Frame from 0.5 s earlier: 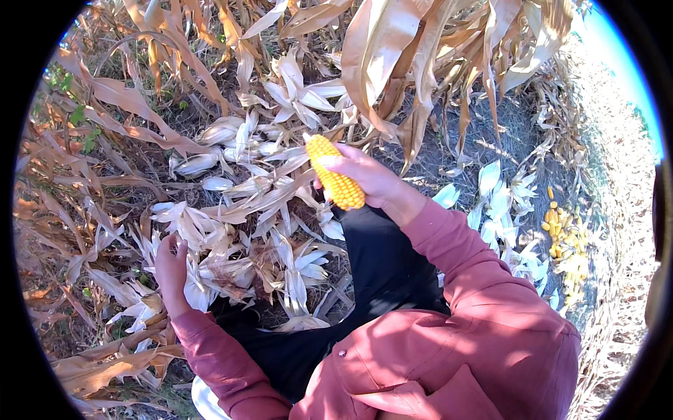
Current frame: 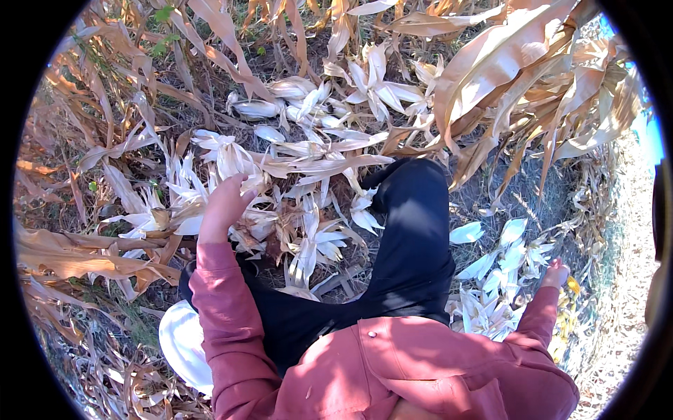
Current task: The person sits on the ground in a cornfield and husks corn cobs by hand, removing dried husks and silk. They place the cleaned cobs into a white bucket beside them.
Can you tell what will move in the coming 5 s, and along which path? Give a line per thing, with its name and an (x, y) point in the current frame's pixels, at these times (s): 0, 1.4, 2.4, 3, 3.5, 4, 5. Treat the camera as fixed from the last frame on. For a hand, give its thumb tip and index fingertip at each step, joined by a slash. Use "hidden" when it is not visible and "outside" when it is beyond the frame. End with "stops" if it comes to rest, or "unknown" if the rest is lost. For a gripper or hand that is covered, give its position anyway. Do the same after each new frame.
corn cob with pale husk: (331, 123) (331, 123) (331, 123) (261, 151) (251, 162) (260, 162) (260, 168)
bunch of dried husks and leaves: (300, 166) (247, 184) (204, 201) stops
left hand: (253, 194)/(243, 179) (281, 228)/(276, 198) (280, 226)/(275, 200) (245, 151)/(248, 156) (234, 158)/(240, 144) (230, 153)/(240, 148) (232, 157)/(234, 156)
right hand: (561, 249)/(558, 246) (280, 201)/(284, 199) (330, 149)/(337, 152) (291, 177)/(296, 176) (269, 175)/(274, 162) (286, 174)/(290, 149) (285, 182)/(292, 157)

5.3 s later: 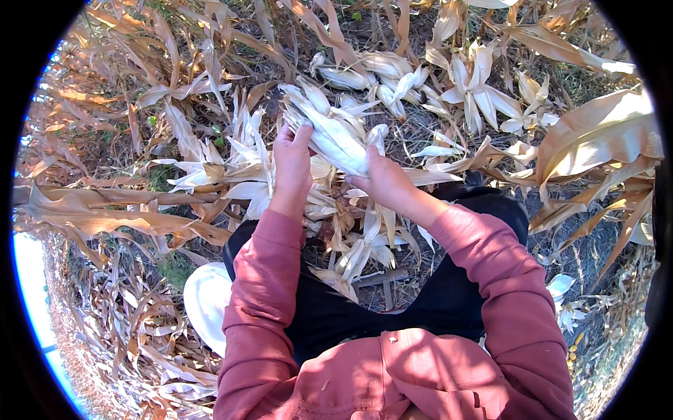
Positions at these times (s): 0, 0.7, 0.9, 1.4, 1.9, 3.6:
corn cob with pale husk: (336, 142) (344, 131) (344, 129) (384, 124) (369, 119) (286, 94)
left hand: (308, 125)/(309, 117) (309, 135)/(314, 133) (304, 131)/(311, 140) (350, 155)/(352, 166) (375, 170)/(367, 166) (281, 141)/(307, 134)
right hand: (350, 180)/(369, 156) (339, 161)/(341, 169) (348, 153)/(336, 157) (375, 117)/(371, 133) (357, 127)/(359, 125) (372, 140)/(377, 150)

